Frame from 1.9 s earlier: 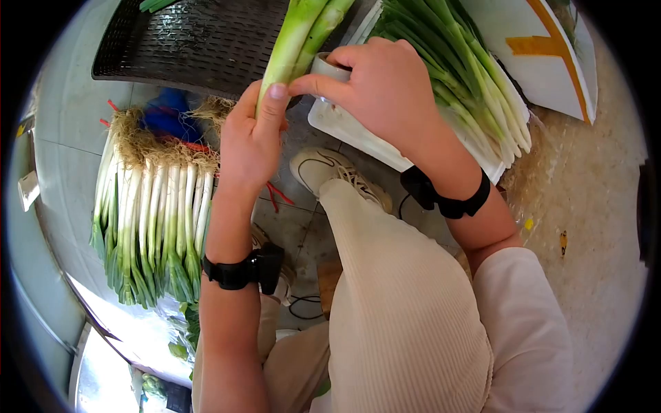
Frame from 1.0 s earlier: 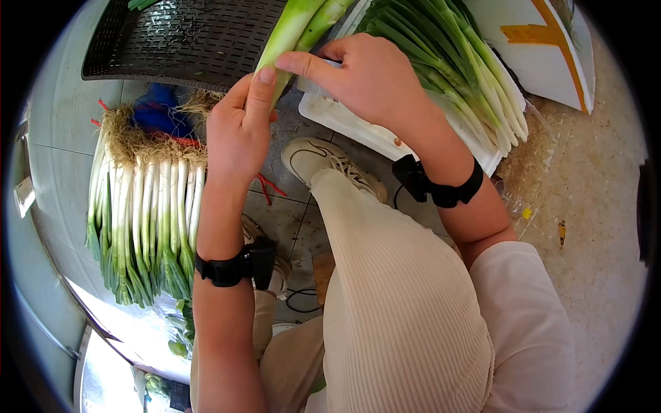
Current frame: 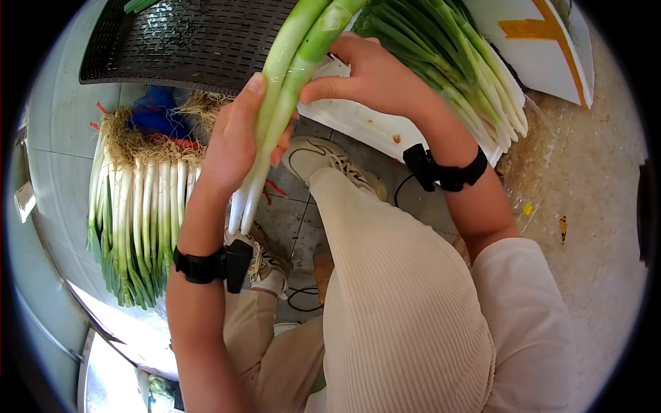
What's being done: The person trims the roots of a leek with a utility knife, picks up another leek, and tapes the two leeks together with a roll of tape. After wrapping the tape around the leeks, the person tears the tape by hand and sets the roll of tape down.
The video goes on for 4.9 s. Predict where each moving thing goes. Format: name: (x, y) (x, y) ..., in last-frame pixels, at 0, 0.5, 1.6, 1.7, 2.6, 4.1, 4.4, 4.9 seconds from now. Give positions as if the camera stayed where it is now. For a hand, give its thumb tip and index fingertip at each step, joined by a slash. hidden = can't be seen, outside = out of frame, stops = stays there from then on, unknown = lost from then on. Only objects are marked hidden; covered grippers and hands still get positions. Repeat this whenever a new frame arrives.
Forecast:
pair of trimmed leeks: (291, 62) (306, 80) (297, 109) (294, 113) (282, 65) (284, 91) (265, 78) (273, 66)
roll of clear tape: (328, 70) (278, 64) (260, 74) (259, 79) (268, 45) hidden hidden (309, 93)
left hand: (253, 72)/(291, 108) (268, 75)/(296, 134) (269, 102)/(277, 173) (266, 106)/(278, 175) (283, 98)/(269, 80) (238, 99)/(269, 143) (231, 94)/(260, 120) (272, 107)/(253, 64)
right hand: (305, 97)/(306, 57) (296, 127)/(282, 51) (309, 143)/(263, 75) (306, 143)/(260, 85) (259, 73)/(266, 72) (277, 125)/(242, 96) (268, 113)/(251, 89) (284, 77)/(280, 52)

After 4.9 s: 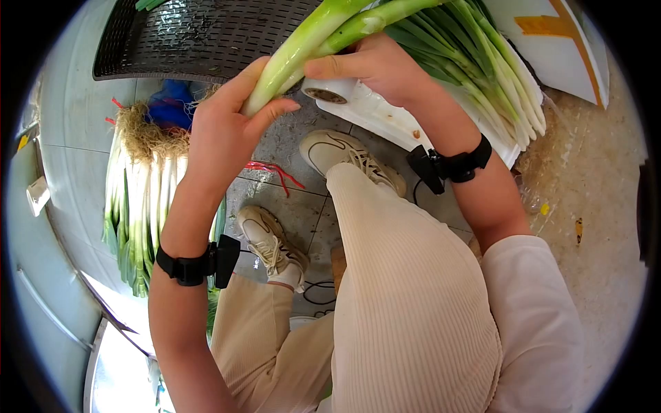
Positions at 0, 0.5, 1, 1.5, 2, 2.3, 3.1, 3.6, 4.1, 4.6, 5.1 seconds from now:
pair of trimmed leeks: (292, 60) (301, 60) (299, 55) (295, 55) (294, 61) (276, 66) (317, 90) (308, 58) (308, 52) (267, 56) (295, 69)
roll of clear tape: (329, 87) (338, 92) (330, 87) (336, 67) (331, 76) (314, 68) (327, 75) (337, 81) (337, 82) (337, 74) (331, 56)
left hand: (292, 101)/(272, 57) (299, 112)/(281, 77) (295, 104)/(280, 87) (287, 99)/(287, 87) (288, 106)/(289, 95) (272, 95)/(283, 98) (269, 137)/(306, 159) (311, 93)/(297, 74) (324, 65)/(296, 60) (277, 59)/(274, 72) (268, 55)/(300, 102)
right hand: (304, 70)/(300, 46) (307, 78)/(297, 59) (305, 76)/(299, 56) (323, 85)/(325, 51) (327, 92)/(332, 64) (315, 77)/(316, 57) (327, 104)/(292, 82) (326, 70)/(313, 49) (320, 70)/(307, 49) (330, 77)/(322, 31) (319, 63)/(284, 17)

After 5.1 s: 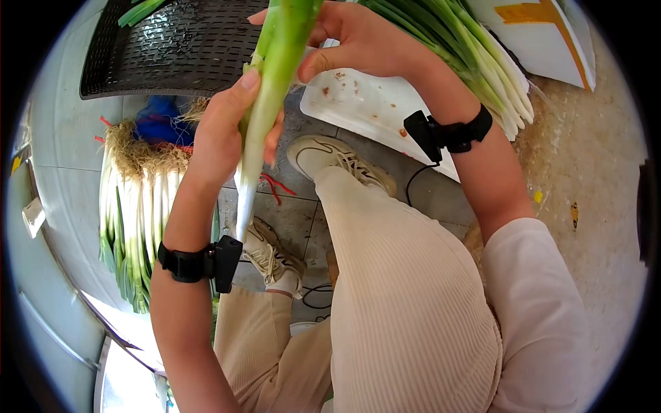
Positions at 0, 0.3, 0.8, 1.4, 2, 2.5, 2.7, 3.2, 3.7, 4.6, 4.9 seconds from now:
pair of trimmed leeks: (273, 77) (280, 77) (272, 57) (263, 54) (279, 74) (297, 85) (290, 68) (279, 72) (286, 81) (295, 77) (292, 79)
roll of clear tape: (308, 62) (309, 65) (311, 70) (306, 82) (317, 70) (332, 96) (323, 91) (314, 89) (318, 85) (328, 96) (325, 98)
left hand: (245, 66)/(281, 110) (259, 65)/(292, 115) (281, 76)/(270, 63) (265, 80)/(250, 53) (258, 88)/(275, 72) (274, 91)/(293, 87) (289, 92)/(278, 60) (285, 93)/(274, 64) (267, 100)/(285, 86) (299, 101)/(289, 50) (287, 102)/(283, 55)
right hand: (296, 70)/(260, 27) (299, 90)/(259, 56) (294, 62)/(284, 52) (281, 60)/(283, 41) (309, 75)/(282, 35) (319, 88)/(284, 59) (309, 75)/(296, 56) (305, 87)/(289, 60) (319, 91)/(306, 63) (316, 80)/(303, 52) (313, 87)/(298, 60)

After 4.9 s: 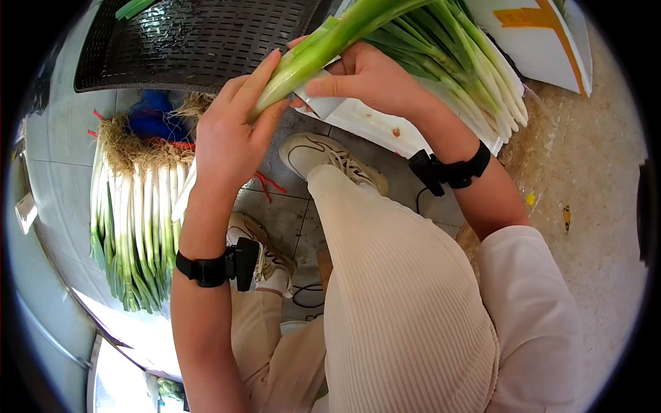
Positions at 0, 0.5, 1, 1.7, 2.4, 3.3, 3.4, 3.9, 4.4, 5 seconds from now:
pair of trimmed leeks: (288, 74) (276, 76) (282, 77) (277, 68) (293, 77) (275, 65) (271, 68) (276, 71) (275, 57) (280, 80)
roll of clear tape: (320, 95) (312, 84) (310, 88) (320, 85) (321, 94) (314, 76) (312, 74) (314, 85) (315, 78) (315, 86)
left hand: (282, 98)/(280, 50) (270, 107)/(259, 61) (272, 101)/(273, 79) (273, 103)/(257, 70) (278, 114)/(285, 90) (267, 94)/(254, 58) (265, 96)/(252, 62) (255, 98)/(267, 82) (261, 95)/(257, 43) (258, 116)/(254, 66)
right hand: (309, 83)/(294, 56) (310, 91)/(289, 52) (301, 90)/(281, 64) (303, 64)/(292, 57) (314, 88)/(276, 45) (304, 64)/(296, 52) (306, 79)/(295, 63) (303, 71)/(286, 53) (306, 47)/(295, 47) (303, 86)/(287, 49)

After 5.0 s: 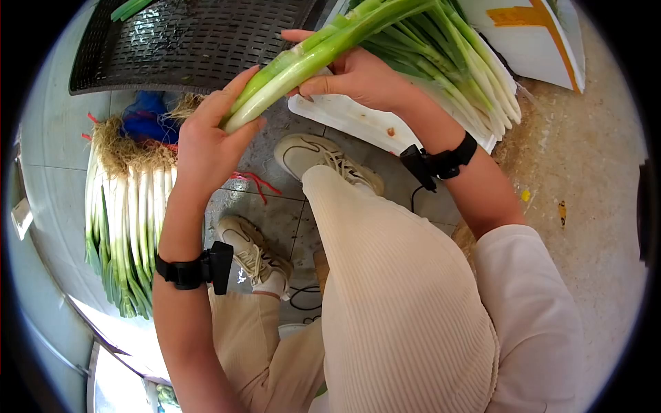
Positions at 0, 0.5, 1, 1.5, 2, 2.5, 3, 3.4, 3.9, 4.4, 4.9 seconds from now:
pair of trimmed leeks: (277, 78) (272, 75) (170, 123) (106, 206) (102, 212) (130, 192) (132, 177) (100, 180) (71, 247) (137, 226) (149, 227)
roll of clear tape: (312, 85) (295, 98) (223, 125) (155, 169) (156, 186) (168, 182) (171, 179) (182, 179) (169, 182) (164, 189) (173, 189)
left hand: (255, 115)/(251, 65) (250, 113)/(254, 70) (183, 148)/(176, 113) (126, 200)/(139, 169) (133, 187)/(114, 166) (166, 177)/(155, 167) (161, 158)/(153, 171) (113, 167)/(108, 173) (66, 254)/(55, 243) (123, 246)/(127, 233) (131, 235)/(148, 224)
right hand: (300, 84)/(284, 48) (285, 86)/(269, 62) (213, 125)/(191, 92) (148, 179)/(124, 152) (135, 180)/(137, 171) (163, 193)/(157, 175) (161, 185)/(153, 172) (169, 189)/(160, 148) (160, 186)/(146, 164) (164, 198)/(144, 172) (182, 201)/(165, 189)

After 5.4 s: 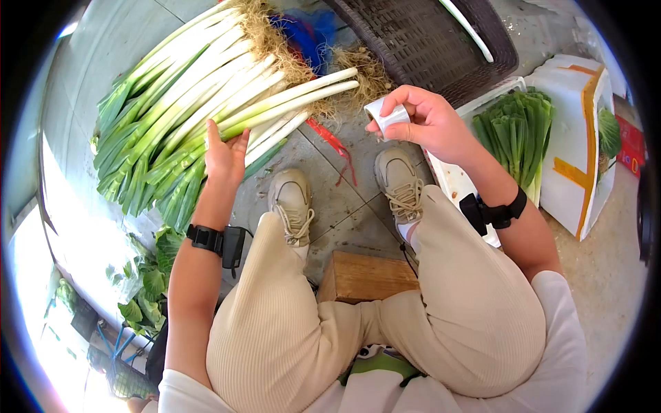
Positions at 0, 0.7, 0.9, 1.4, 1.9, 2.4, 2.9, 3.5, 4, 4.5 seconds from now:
pair of trimmed leeks: (232, 128) (256, 146) (262, 151) (272, 150) (277, 150) (277, 150) (277, 150) hidden hidden hidden
roll of clear tape: (387, 118) (377, 125) (377, 121) (370, 125) (368, 145) (363, 145) (365, 149) (353, 132) (347, 125) (345, 112)
left hand: (209, 119)/(225, 122) (299, 135)/(289, 112) (288, 156)/(287, 130) (314, 141)/(315, 114) (349, 154)/(361, 118) (351, 146)/(357, 123) (350, 152)/(361, 124) (338, 132)/(345, 110) (333, 141)/(340, 101) (330, 135)/(337, 90)
right hand: (388, 129)/(384, 111) (385, 150)/(364, 95) (382, 143)/(363, 91) (375, 146)/(359, 95) (382, 164)/(367, 116) (385, 133)/(385, 111) (381, 137)/(381, 130) (396, 133)/(398, 125) (405, 96)/(394, 102) (386, 119)/(389, 132)

